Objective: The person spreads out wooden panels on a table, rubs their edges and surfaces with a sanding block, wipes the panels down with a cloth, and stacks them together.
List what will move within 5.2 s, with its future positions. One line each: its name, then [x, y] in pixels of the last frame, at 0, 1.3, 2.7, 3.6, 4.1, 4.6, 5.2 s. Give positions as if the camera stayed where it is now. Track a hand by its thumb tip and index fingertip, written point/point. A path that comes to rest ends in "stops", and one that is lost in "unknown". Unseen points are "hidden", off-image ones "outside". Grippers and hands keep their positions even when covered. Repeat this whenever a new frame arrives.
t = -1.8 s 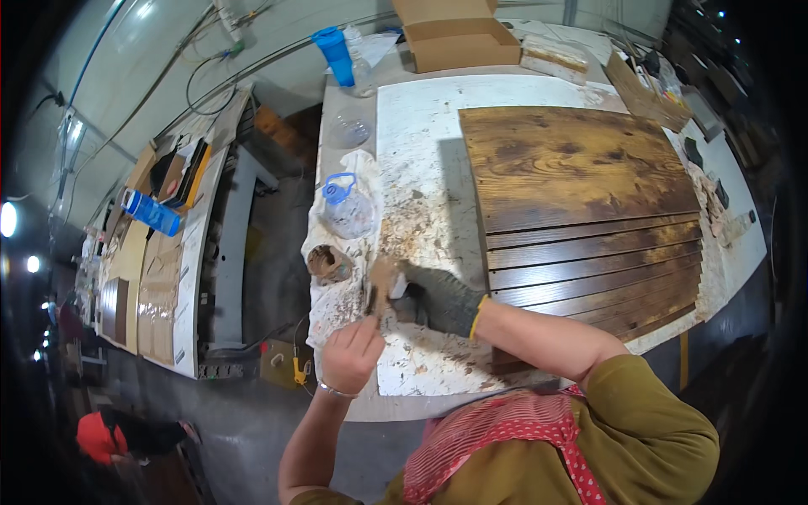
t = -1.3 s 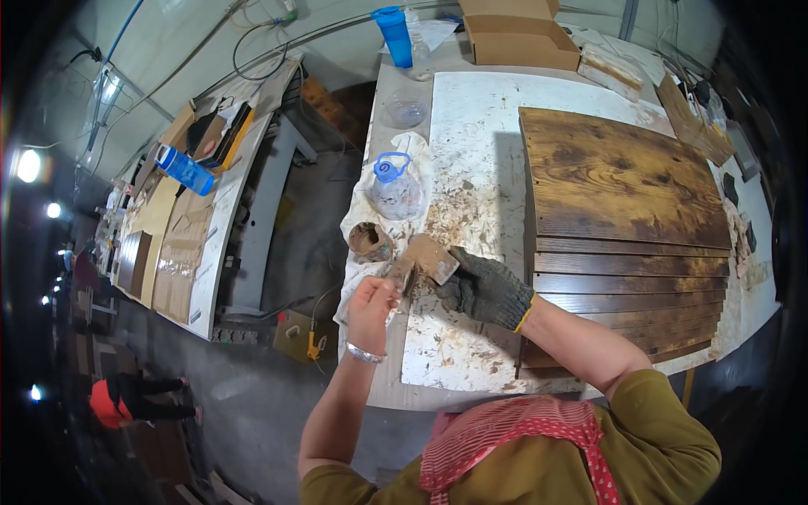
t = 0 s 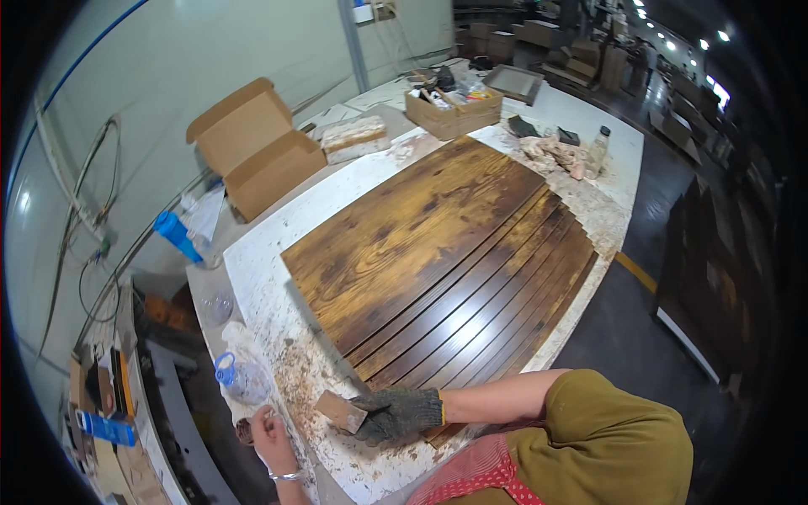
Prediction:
sanding block: [340, 410] [588, 280] [458, 421] [590, 262] [575, 280] [557, 305] [408, 455]
left hand: [276, 421]/[269, 410] [335, 379]/[317, 388] [368, 360]/[336, 355] [335, 381]/[318, 389] [332, 383]/[332, 385] [348, 375]/[345, 374] [366, 371]/[349, 363]
right hand: [359, 403]/[342, 417] [592, 289]/[592, 273] [476, 427]/[469, 411] [599, 267]/[592, 251] [585, 293]/[579, 271] [562, 317]/[565, 297] [430, 456]/[415, 443]

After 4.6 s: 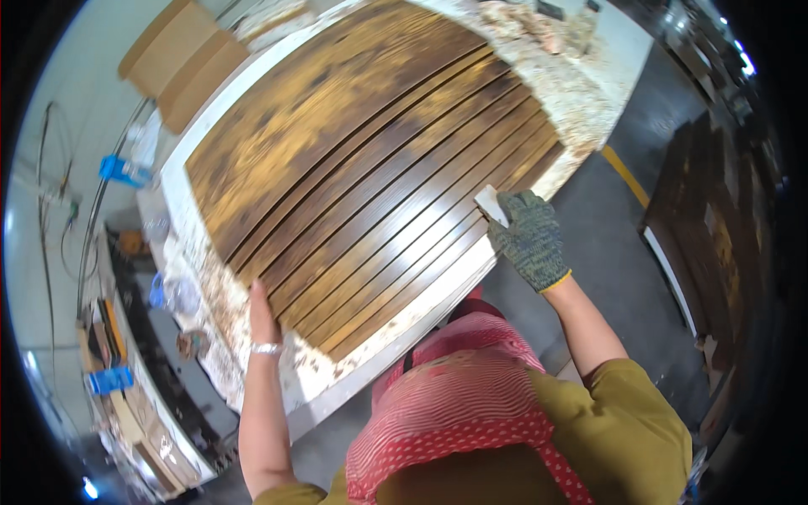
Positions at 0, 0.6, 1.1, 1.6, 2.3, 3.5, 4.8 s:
sanding block: [492, 207] [302, 372] [311, 336] [507, 160] [511, 150] [275, 320] [547, 87]
left hand: [254, 280]/[263, 276] [261, 278]/[259, 266] [265, 276]/[268, 266] [251, 294]/[252, 287] [246, 297]/[253, 289] [264, 281]/[257, 264] [253, 302]/[251, 289]
right hand: [497, 224]/[505, 198] [323, 376]/[308, 360] [334, 341]/[322, 327] [525, 168]/[512, 147] [523, 163]/[518, 136] [300, 339]/[279, 318] [554, 103]/[551, 83]

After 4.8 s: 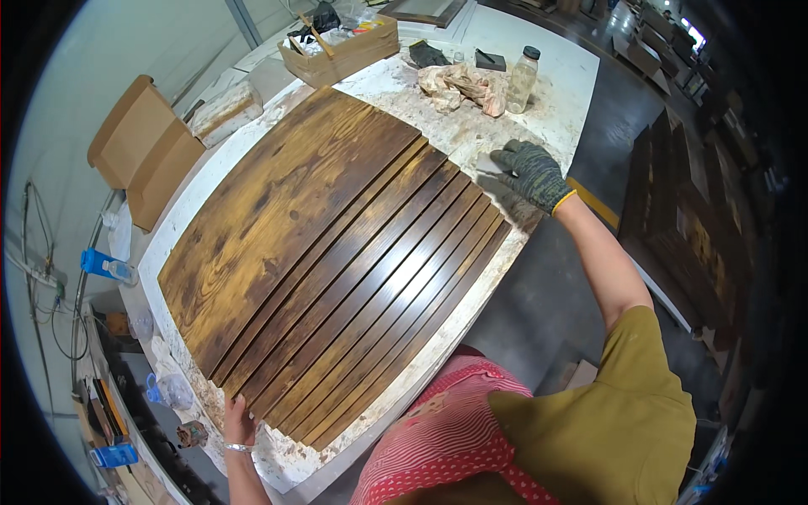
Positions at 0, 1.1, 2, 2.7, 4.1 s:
sanding block: [490, 164] [327, 328] [245, 389] [380, 226] [352, 228]
left hand: [240, 398]/[237, 384] [254, 385]/[247, 371] [208, 328]/[192, 316] [199, 344]/[193, 330] [194, 351]/[187, 341]
right hand: [498, 181]/[494, 159] [339, 343]/[336, 315] [262, 393]/[252, 382] [404, 231]/[387, 212] [375, 222]/[360, 213]

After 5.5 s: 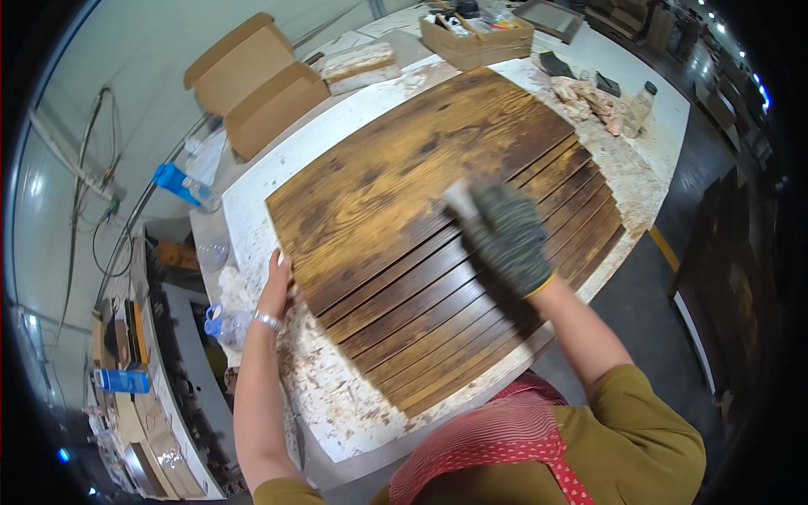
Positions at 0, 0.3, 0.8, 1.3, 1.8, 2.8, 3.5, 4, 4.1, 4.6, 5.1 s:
sanding block: [460, 201] [340, 298] [359, 274] [341, 320] [362, 300] [480, 218] [508, 209] [513, 188] [460, 204] [344, 278] [322, 330]
left hand: [293, 257]/[281, 253] [301, 252]/[287, 240] [307, 248]/[292, 236] [306, 247]/[294, 239] [304, 248]/[290, 241] [286, 261]/[284, 254] [278, 266]/[281, 259] [286, 262]/[283, 252] [294, 256]/[291, 248] [304, 252]/[294, 244] [309, 247]/[294, 237]
right hand: [468, 226]/[471, 204] [358, 318]/[359, 302] [375, 291]/[379, 271] [367, 327]/[357, 315] [390, 302]/[375, 295] [506, 218]/[493, 211] [527, 218]/[519, 207] [528, 208]/[529, 178] [478, 227]/[476, 197] [359, 303]/[356, 284] [332, 351]/[325, 330]

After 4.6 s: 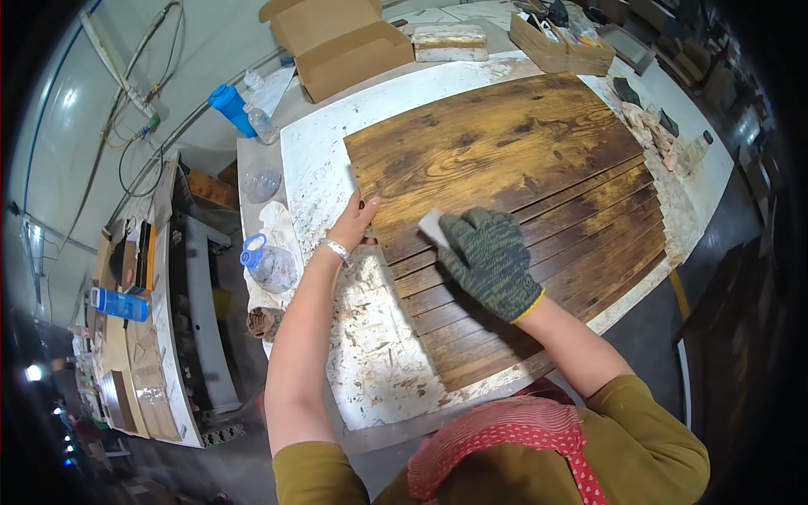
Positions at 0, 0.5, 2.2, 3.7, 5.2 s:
sanding block: [434, 229] [393, 279] [550, 237] [534, 320] [433, 362]
left hand: [381, 198]/[364, 190] [388, 193]/[365, 183] [330, 199]/[337, 206] [333, 197]/[333, 204] [364, 190]/[361, 193]
right hand: [444, 257]/[444, 237] [399, 303]/[396, 280] [565, 247]/[562, 253] [555, 327]/[548, 313] [455, 366]/[440, 359]

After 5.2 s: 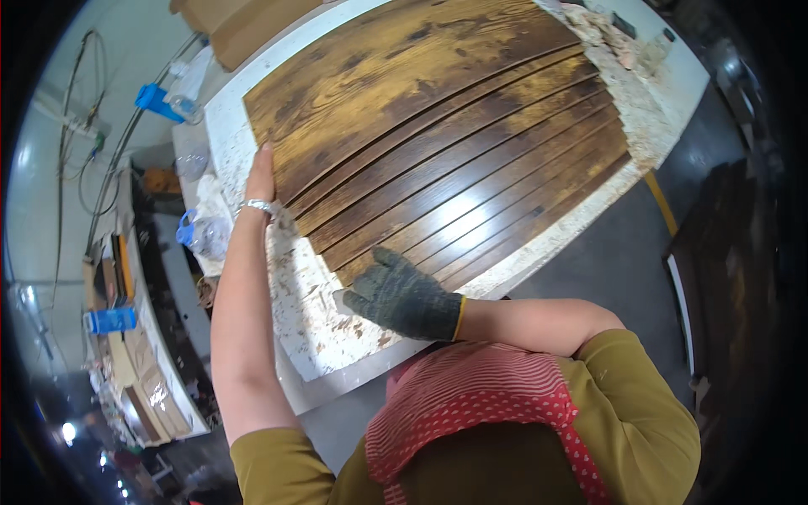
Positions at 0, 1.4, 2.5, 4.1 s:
sanding block: [346, 302] [340, 240] [600, 59] hidden
crumpled stained cloth: [603, 35] [603, 35] [603, 35] [453, 72]
left hand: [264, 144]/[270, 148] [277, 144]/[264, 147] [257, 167]/[258, 167] [246, 165]/[245, 174]
right hand: [370, 304]/[354, 298] [372, 252]/[362, 232] [592, 64]/[601, 46] [455, 29]/[402, 37]

